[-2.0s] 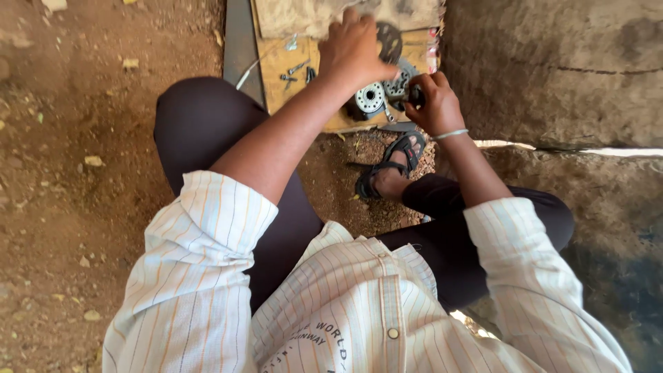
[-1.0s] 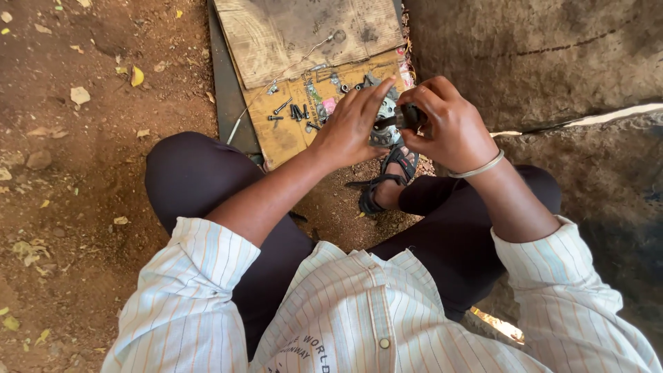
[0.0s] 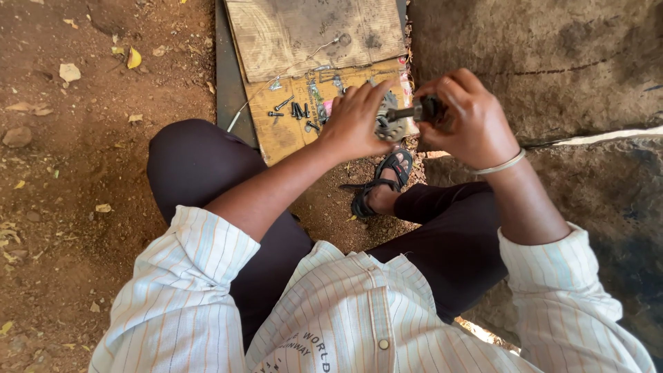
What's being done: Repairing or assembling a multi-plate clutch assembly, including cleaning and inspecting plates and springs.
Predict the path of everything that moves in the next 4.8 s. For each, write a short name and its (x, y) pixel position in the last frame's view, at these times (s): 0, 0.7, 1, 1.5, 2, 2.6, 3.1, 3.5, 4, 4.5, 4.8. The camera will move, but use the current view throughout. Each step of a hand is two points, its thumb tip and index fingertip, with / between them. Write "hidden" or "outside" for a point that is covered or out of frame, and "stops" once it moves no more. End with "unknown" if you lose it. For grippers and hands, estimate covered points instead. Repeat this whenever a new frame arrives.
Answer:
round perforated metal plate: (387, 116) (376, 111) (383, 117) (394, 127) (403, 135) (395, 125) (400, 119) (412, 121) (382, 123) (396, 138) (396, 141)
metal shaft with star-shaped gear: (418, 111) (443, 107) (443, 111) (467, 115) (488, 121) (474, 129) (474, 137) (481, 137) (484, 132) (449, 135) (430, 137)
left hand: (389, 155)/(391, 78) (360, 80)/(396, 105) (368, 89)/(401, 107) (403, 163)/(403, 86) (404, 180)/(423, 110) (394, 170)/(416, 89) (387, 152)/(423, 95) (399, 152)/(434, 108) (375, 97)/(395, 98) (384, 107)/(417, 118) (382, 108)/(418, 121)
right hand: (425, 127)/(426, 93) (450, 123)/(454, 89) (450, 130)/(452, 93) (473, 134)/(474, 96) (496, 139)/(498, 103) (475, 144)/(482, 115) (473, 154)/(482, 122) (481, 151)/(490, 121) (481, 150)/(492, 119) (449, 157)/(453, 120) (429, 161)/(435, 123)

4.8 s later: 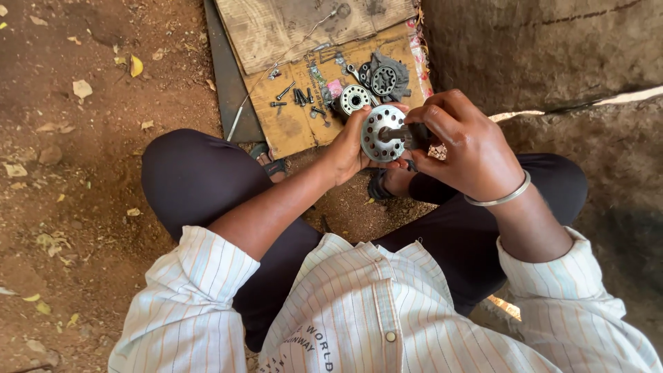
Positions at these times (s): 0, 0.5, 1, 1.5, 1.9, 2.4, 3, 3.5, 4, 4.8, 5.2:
round perforated metal plate: (384, 134) (378, 133) (374, 126) (374, 124) (375, 124) (377, 133) (376, 137) (384, 115) (401, 88) (399, 101) (402, 99)
metal shaft with star-shaped gear: (409, 135) (390, 137) (388, 130) (379, 131) (379, 127) (384, 136) (382, 140) (388, 117) (402, 87) (401, 100) (403, 99)
left hand: (365, 102)/(406, 110) (364, 105)/(397, 105) (356, 102)/(383, 103) (355, 99)/(376, 108) (357, 98)/(381, 104) (355, 100)/(369, 103) (379, 114)/(390, 124) (390, 120)/(378, 100) (395, 90)/(385, 76) (396, 75)/(386, 78) (322, 67)/(309, 53)
right hand: (411, 158)/(412, 120) (391, 153)/(386, 124) (388, 144)/(382, 116) (377, 145)/(370, 119) (376, 145)/(372, 115) (373, 172)/(364, 106) (390, 138)/(391, 95) (393, 117)/(392, 110) (401, 92)/(400, 90) (402, 97)/(400, 100) (412, 102)/(403, 103)

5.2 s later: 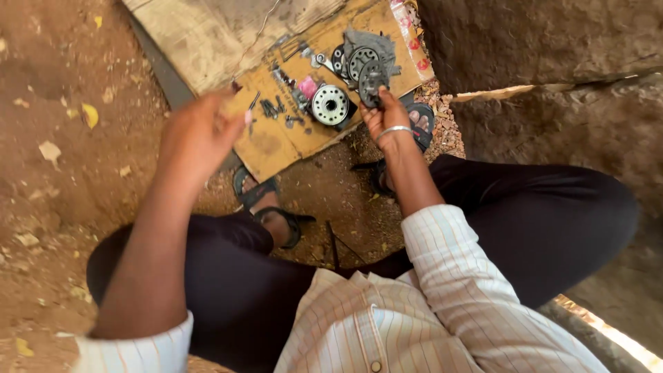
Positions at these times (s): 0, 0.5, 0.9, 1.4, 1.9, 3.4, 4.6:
round perforated metal plate: (373, 84) (360, 97) (351, 110) (343, 117) (343, 120) (334, 138) (333, 138)
metal shaft with star-shaped gear: (374, 84) (361, 97) (353, 109) (344, 116) (345, 119) (336, 138) (335, 138)
left hand: (249, 118)/(231, 96) (274, 127)/(249, 88) (266, 133)/(235, 98) (272, 134)/(245, 110) (286, 140)/(256, 114) (337, 144)/(312, 140) (333, 145)/(314, 139)
right hand: (384, 87)/(375, 88) (368, 96)/(363, 95) (359, 105)/(353, 99) (346, 111)/(342, 107) (347, 115)/(345, 110) (342, 140)/(344, 123) (341, 138)/(346, 124)

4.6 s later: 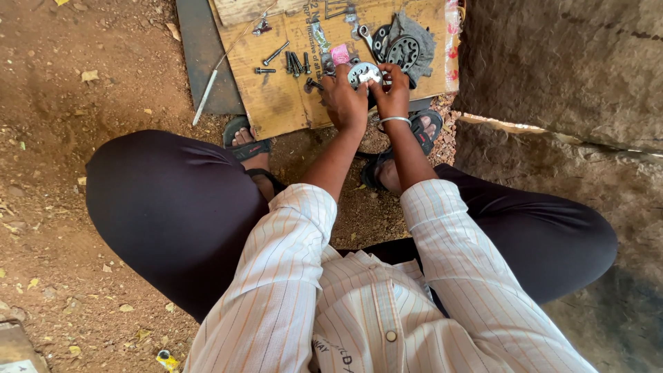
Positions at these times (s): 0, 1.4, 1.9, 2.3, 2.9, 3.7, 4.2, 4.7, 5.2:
left hand: (364, 86)/(348, 70) (354, 87)/(345, 73) (348, 88)/(344, 74) (350, 88)/(345, 74) (354, 85)/(346, 71) (353, 81)/(344, 68) stops
right hand: (371, 81)/(381, 67) (369, 83)/(378, 66) (382, 84)/(385, 76) (380, 86)/(383, 77) (373, 84)/(382, 68) (369, 76)/(382, 71) (368, 76)/(383, 69) (368, 74)/(382, 72) (377, 75)/(390, 77)

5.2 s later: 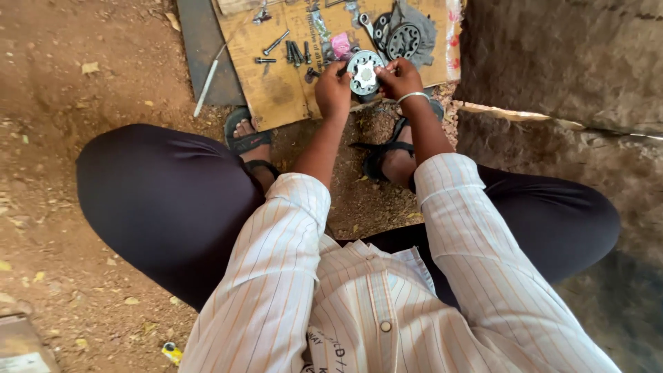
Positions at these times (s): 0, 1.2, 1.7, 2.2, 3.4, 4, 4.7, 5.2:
round perforated metal plate: (365, 73) hidden hidden hidden (374, 61) (370, 61) stops
metal shaft with star-shaped gear: (366, 75) hidden hidden hidden (376, 62) (371, 64) stops
left hand: (351, 72)/(344, 62) (418, 14)/outside (426, 11)/outside (428, 10)/outside (351, 68)/(344, 35) (357, 81)/(359, 38) (354, 81)/(357, 40) (351, 81)/(360, 42)
right hand: (375, 69)/(388, 70) (369, 72)/(383, 40) (374, 49)/(396, 33) (377, 41)/(388, 33) (371, 91)/(396, 42) (362, 89)/(387, 41) (359, 90)/(386, 46) (358, 90)/(388, 48)

